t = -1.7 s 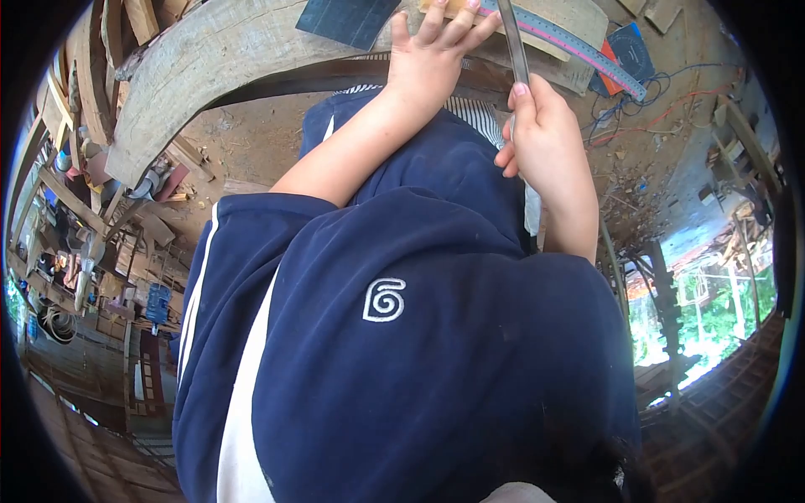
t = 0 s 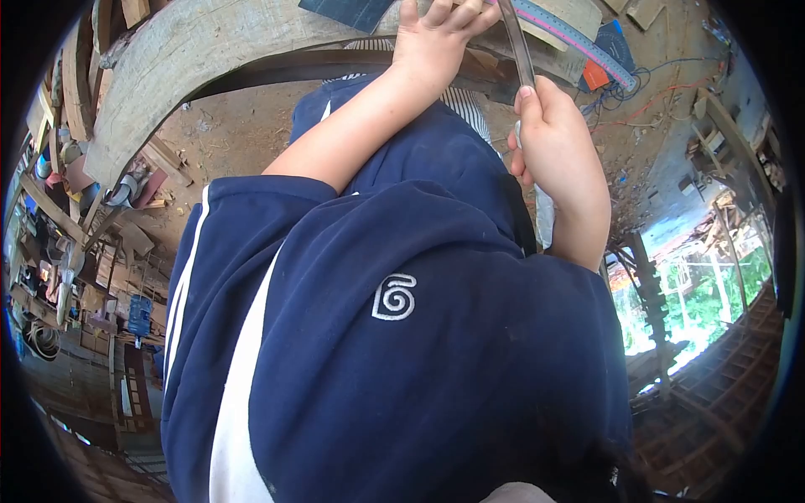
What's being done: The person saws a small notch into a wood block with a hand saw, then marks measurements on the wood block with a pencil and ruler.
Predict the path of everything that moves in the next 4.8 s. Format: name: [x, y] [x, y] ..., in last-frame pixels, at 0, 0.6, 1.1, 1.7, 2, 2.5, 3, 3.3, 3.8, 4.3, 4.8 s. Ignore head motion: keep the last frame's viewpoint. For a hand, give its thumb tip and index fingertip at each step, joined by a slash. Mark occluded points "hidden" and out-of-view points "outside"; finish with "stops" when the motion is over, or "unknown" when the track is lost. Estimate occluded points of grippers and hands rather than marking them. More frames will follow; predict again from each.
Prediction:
small hand saw with white wrapped handle: [525, 73] [524, 73] [519, 65] [519, 58] [514, 59] [511, 61] [513, 62] [519, 66] [618, 79] [608, 80] [628, 132]
pink and grey ruler: [560, 28] [560, 29] [563, 30] [560, 28] [558, 29] [556, 27] [555, 26] [556, 27] [566, 28] [566, 29] [584, 85]
light wood block: [535, 30] [535, 30] [535, 30] [535, 30] [535, 30] [535, 30] [535, 30] [535, 30] [535, 30] [535, 30] [558, 38]
left hand: [462, 38]/[492, 8] [463, 37]/[492, 7] [463, 37]/[489, 10] [463, 36]/[493, 7] [462, 38]/[489, 10] [462, 38]/[488, 11] [461, 34]/[487, 10] [462, 34]/[493, 9] [460, 39]/[500, 7] [454, 38]/[497, 8] [481, 5]/outside
right hand: [522, 85]/[517, 112] [526, 86]/[514, 111] [516, 75]/[507, 100] [516, 69]/[508, 96] [511, 71]/[502, 97] [507, 71]/[499, 97] [509, 72]/[500, 98] [517, 77]/[508, 106] [600, 83]/[585, 96] [586, 43]/[592, 55] [610, 102]/[618, 119]

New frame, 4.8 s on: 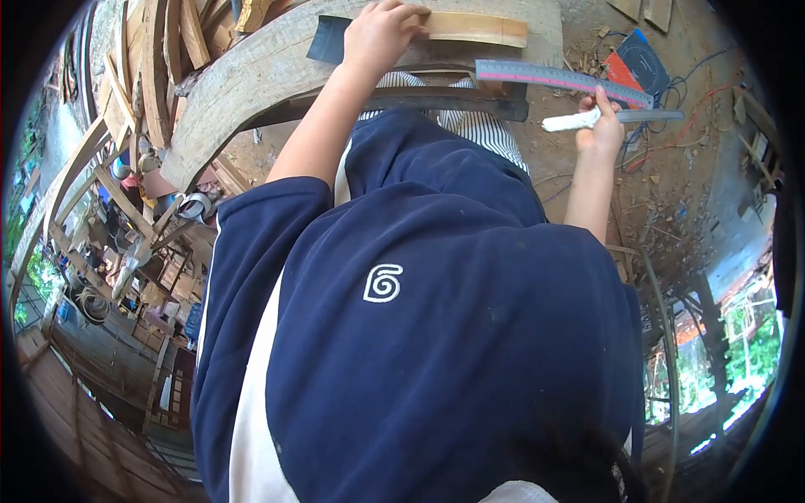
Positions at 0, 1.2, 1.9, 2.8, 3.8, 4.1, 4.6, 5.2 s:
small hand saw with white wrapped handle: [624, 116] [569, 90] [563, 81] [570, 64] [571, 66] [570, 65] stops
pink and grey ruler: [566, 79] [503, 43] [495, 39] [496, 29] [501, 27] stops
light wood block: [468, 28] [429, 25] stops
left hand: [420, 27]/[422, 14] [370, 36]/[367, 11] [398, 62]/[402, 39] [414, 66]/[433, 29] [427, 66]/[441, 26] [425, 66]/[438, 25] stops
right hand: [596, 88]/[611, 105] [534, 58]/[552, 78] [526, 49]/[548, 67] [534, 40]/[554, 55] [542, 42]/[560, 56] [540, 42]/[558, 54] stops

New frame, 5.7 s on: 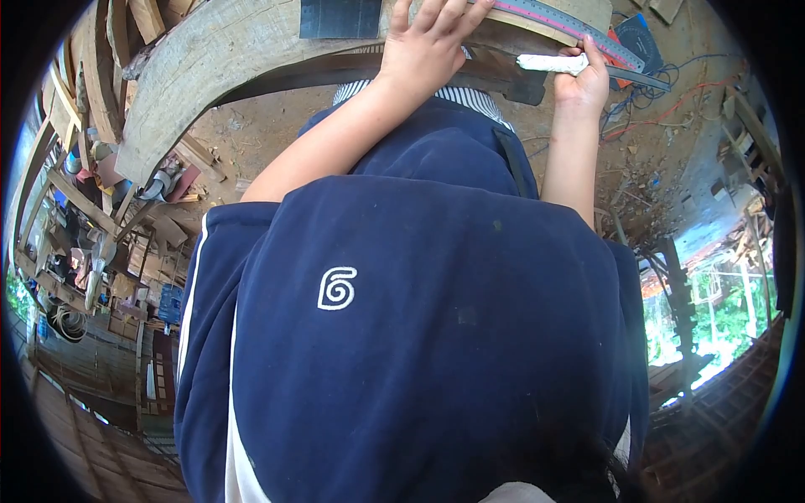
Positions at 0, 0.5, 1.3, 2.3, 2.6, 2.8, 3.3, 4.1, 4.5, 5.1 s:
small hand saw with white wrapped handle: [610, 70] [611, 71] [512, 60] [499, 60] [484, 52] [476, 32] [649, 106] [617, 160] [592, 155] [592, 155]
light wood block: [508, 18] [508, 18] [508, 18] [508, 18] [508, 18] [508, 18] [508, 18] [508, 18] [511, 13] [597, 32]
right hand: [587, 38]/[595, 50] [587, 38]/[596, 49] [521, 73]/[513, 28] [508, 73]/[498, 29] [493, 62]/[484, 23] [486, 36]/[477, 2] [640, 131]/[650, 86] [600, 178]/[610, 159] [573, 180]/[583, 165] [574, 178]/[584, 163]

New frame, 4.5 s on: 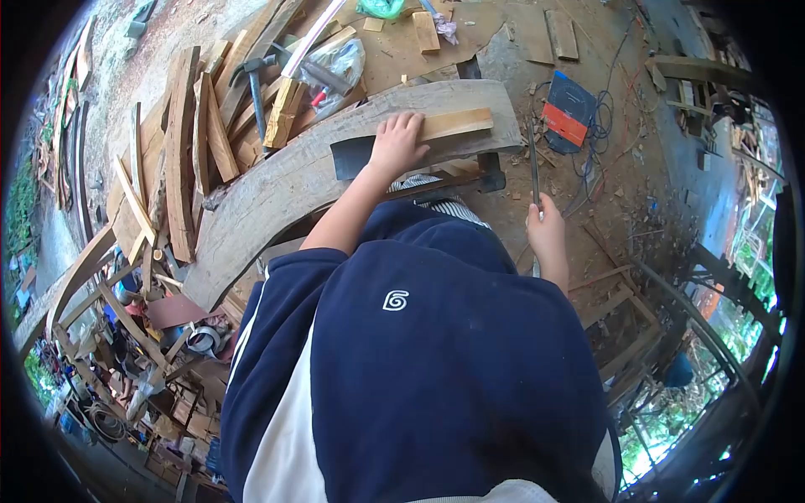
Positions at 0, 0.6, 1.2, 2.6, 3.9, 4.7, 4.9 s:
small hand saw with white wrapped handle: [535, 182] [538, 184] [548, 136] [541, 124] [532, 111] [526, 100] [537, 130]
light wood block: [440, 124] [489, 107] [511, 102] stops
left hand: [427, 145]/[418, 113] [473, 125]/[473, 98] [497, 119]/[493, 93] [499, 82]/[483, 81] stops
right hand: [532, 205]/[536, 194] [535, 205]/[538, 194] [552, 153]/[551, 147] [547, 142]/[545, 140] [535, 129]/[536, 130] [532, 117]/[534, 120] [541, 148]/[542, 155]

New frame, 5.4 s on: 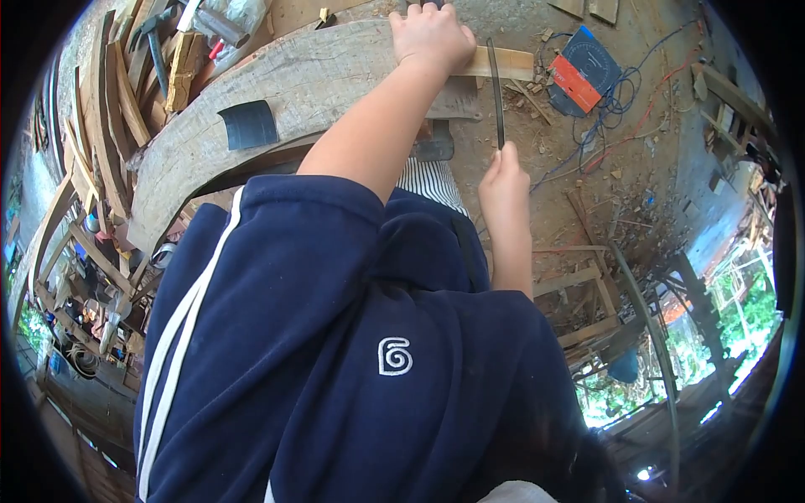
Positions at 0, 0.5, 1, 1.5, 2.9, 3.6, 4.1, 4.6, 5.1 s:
small hand saw with white wrapped handle: [499, 121] [490, 115] [495, 90] [492, 76] [503, 94] [495, 107] [493, 66] [492, 89] [492, 84]
right hand: [495, 141]/[495, 146] [484, 149]/[488, 144] [490, 121]/[495, 114] [487, 112]/[492, 102] [497, 121]/[499, 123] [491, 131]/[493, 131] [488, 94]/[491, 95] [487, 118]/[489, 114] [485, 111]/[488, 108]

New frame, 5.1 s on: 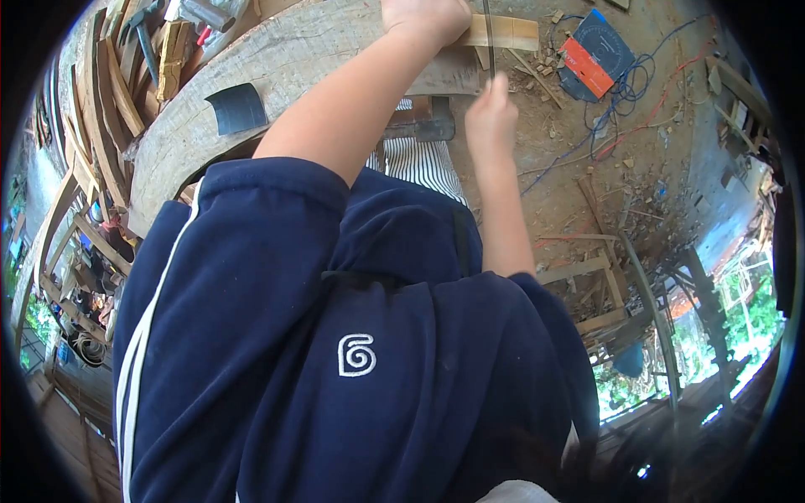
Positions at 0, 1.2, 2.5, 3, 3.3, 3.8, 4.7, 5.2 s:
small hand saw with white wrapped handle: [492, 58] [493, 43] [495, 71] [492, 72] [495, 83] [499, 86] [497, 76] [500, 95]
right hand: [485, 87]/[489, 83] [487, 71]/[491, 68] [492, 100]/[496, 97] [488, 97]/[491, 100] [490, 108]/[493, 109] [493, 115]/[496, 114] [493, 100]/[493, 102] [496, 120]/[495, 125]

